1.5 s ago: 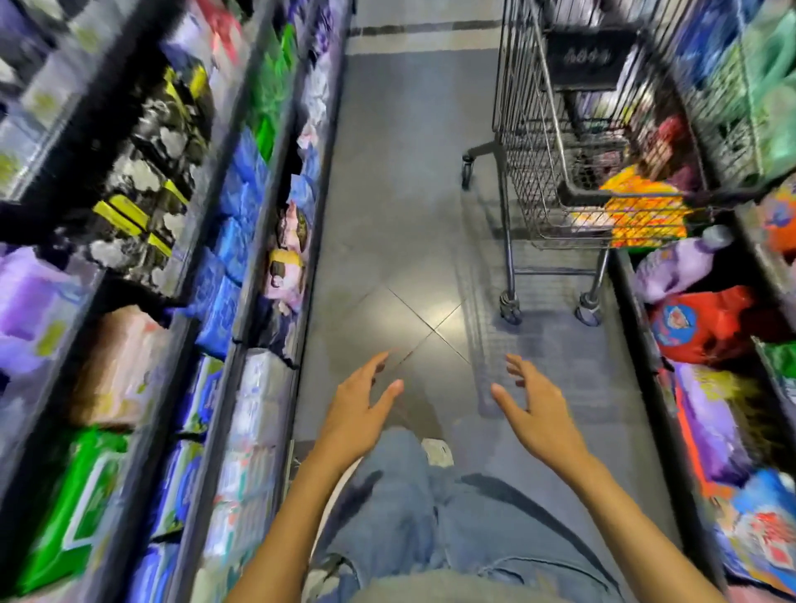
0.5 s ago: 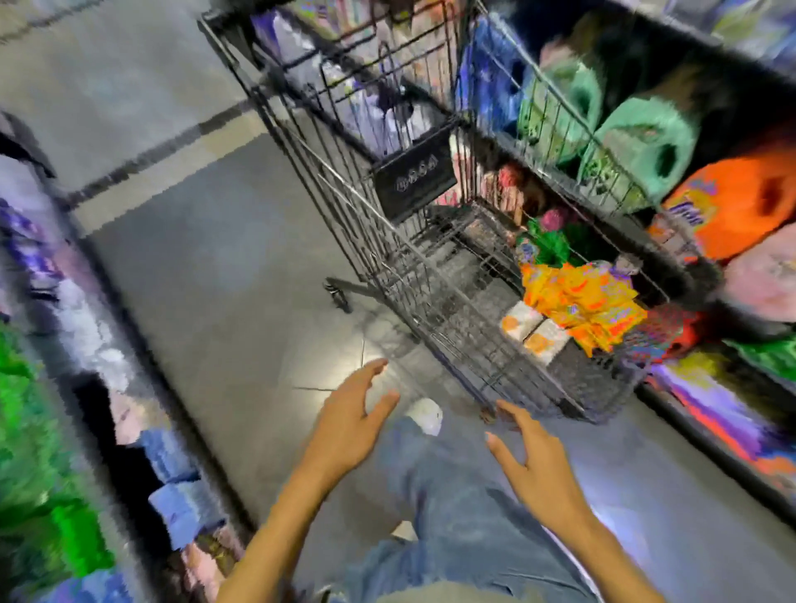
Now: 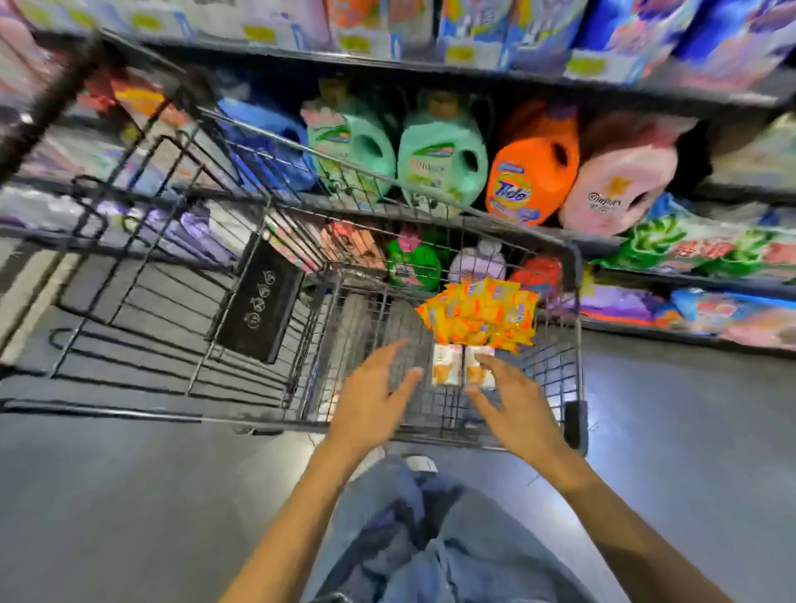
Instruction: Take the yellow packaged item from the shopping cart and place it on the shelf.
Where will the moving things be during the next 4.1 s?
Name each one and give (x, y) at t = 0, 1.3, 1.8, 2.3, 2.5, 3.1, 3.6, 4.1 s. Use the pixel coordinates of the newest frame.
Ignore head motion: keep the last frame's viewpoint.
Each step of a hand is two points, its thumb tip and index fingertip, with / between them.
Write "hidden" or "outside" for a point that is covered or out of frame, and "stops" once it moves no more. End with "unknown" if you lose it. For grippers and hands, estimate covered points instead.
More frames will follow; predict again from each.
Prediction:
white MeLy soap bar: (446, 364) (444, 365) (427, 343) (420, 376) (450, 432) outside (783, 586) outside
white MeLy soap bar: (479, 367) (478, 373) (487, 360) (515, 428) (523, 544) outside outside outside
left hand: (419, 366)/(407, 334) (457, 370)/(437, 365) (435, 348)/(425, 342) (428, 382)/(428, 369) (454, 441)/(459, 428) outside (789, 597)/(778, 577) outside
right hand: (467, 384)/(474, 353) (475, 361)/(490, 360) (480, 339)/(495, 351) (519, 410)/(533, 422) (538, 529)/(542, 553) outside outside outside

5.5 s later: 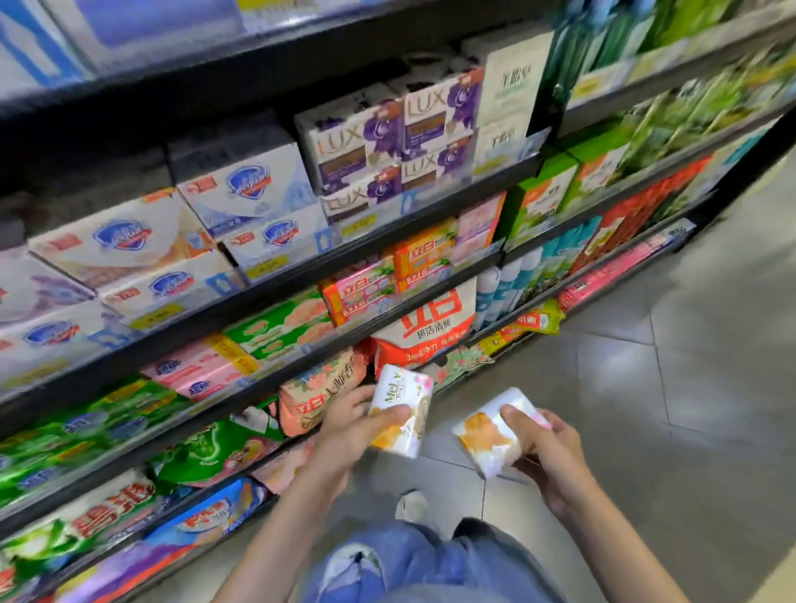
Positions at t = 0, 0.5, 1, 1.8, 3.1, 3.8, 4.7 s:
white MeLy soap bar: (400, 410) (413, 251) outside outside outside outside hidden
white MeLy soap bar: (500, 431) (508, 237) outside outside outside outside hidden
left hand: (421, 414)/(399, 391) (425, 258)/(392, 233) outside outside outside outside outside
right hand: (497, 413)/(507, 414) (495, 229)/(478, 216) outside outside outside outside outside

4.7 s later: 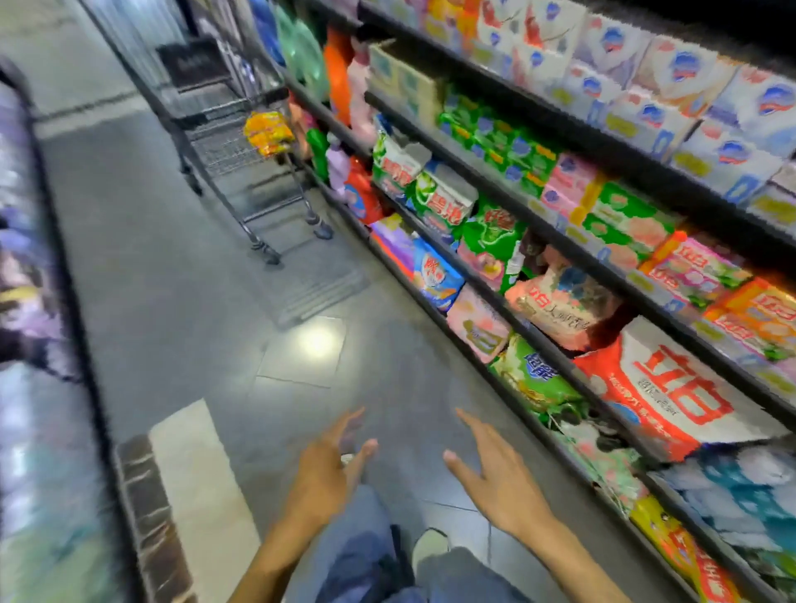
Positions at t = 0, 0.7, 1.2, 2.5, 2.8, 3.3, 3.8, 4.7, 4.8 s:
yellow sulfur soap packet: hidden hidden hidden hidden (284, 141) (284, 141) (281, 140) (247, 112) (236, 103)
yellow sulfur soap packet: hidden hidden hidden hidden (290, 154) (290, 154) (290, 151) (259, 127) (249, 118)
left hand: (378, 441)/(369, 409) (110, 394)/(108, 382) (82, 257)/(81, 255) (132, 59)/(143, 64) (172, 48)/(183, 52) (252, 91)/(259, 102) (266, 123)/(274, 123) (230, 90)/(244, 90) (219, 79)/(232, 79)
right hand: (444, 445)/(456, 399) (188, 363)/(205, 338) (154, 239)/(169, 226) (157, 63)/(181, 79) (196, 61)/(213, 64) (258, 106)/(265, 118) (273, 124)/(291, 130) (241, 97)/(250, 103) (232, 89)/(236, 89)

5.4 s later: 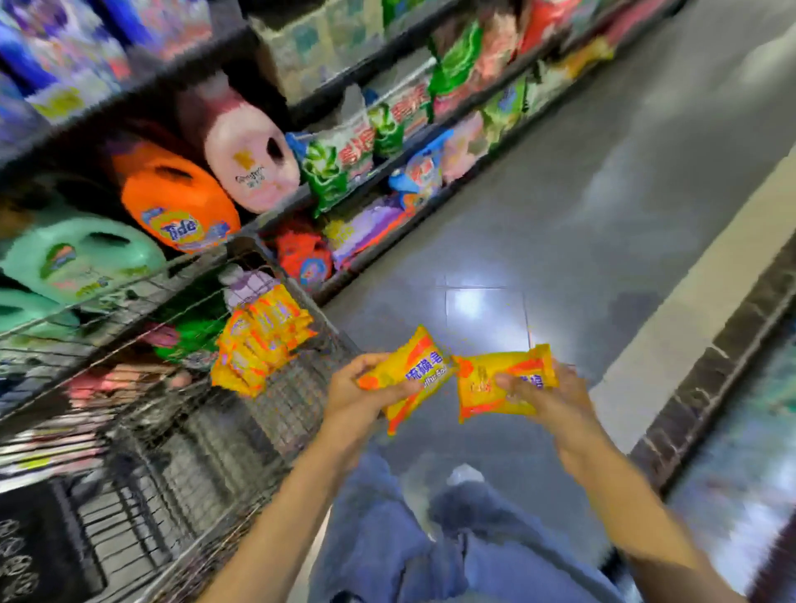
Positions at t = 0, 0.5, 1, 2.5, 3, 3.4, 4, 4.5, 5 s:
yellow sulfur soap packet: (408, 377) (540, 356) (603, 201) outside outside outside outside outside outside
yellow sulfur soap packet: (504, 383) (647, 394) (708, 237) outside outside outside outside outside outside
left hand: (430, 395)/(402, 363) (576, 363)/(548, 340) (625, 191)/(622, 178) outside outside outside outside outside outside
right hand: (492, 379)/(503, 362) (663, 385)/(671, 376) (723, 210)/(735, 207) outside outside outside outside outside outside

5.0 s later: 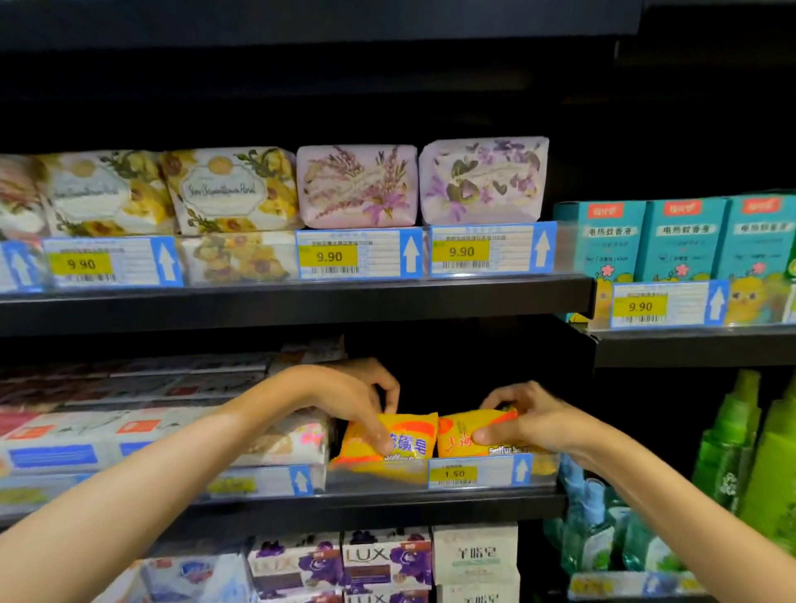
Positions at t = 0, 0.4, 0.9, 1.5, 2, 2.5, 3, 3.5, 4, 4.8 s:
left hand: (394, 452)/(388, 420) (392, 452)/(401, 439) (417, 440)/(419, 384) outside unknown
right hand: (465, 445)/(478, 417) (459, 438)/(458, 420) (438, 436)/(447, 385) outside unknown

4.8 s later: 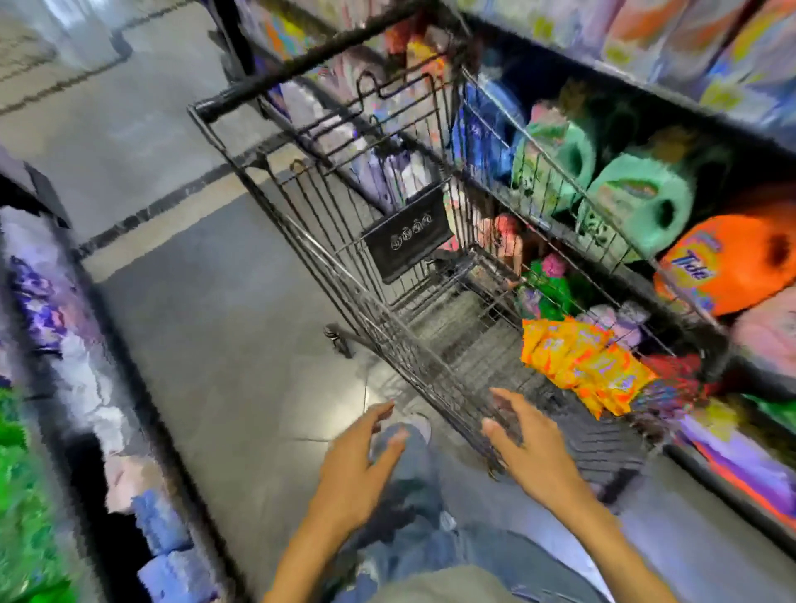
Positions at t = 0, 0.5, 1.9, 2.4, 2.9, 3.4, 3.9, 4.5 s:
yellow sulfur soap packet: hidden (558, 298) (516, 327) (511, 310) (562, 428) outside outside outside
yellow sulfur soap packet: hidden (579, 321) (553, 347) (564, 342) (585, 546) outside outside hidden
left hand: (408, 427)/(397, 397) (528, 295)/(530, 282) (549, 325)/(523, 330) (524, 313)/(524, 308) (573, 439)/(578, 439) outside outside unknown
right hand: (482, 422)/(486, 396) (561, 357)/(577, 352) (538, 354)/(547, 355) (554, 347)/(558, 349) (561, 529)/(573, 552) outside outside unknown

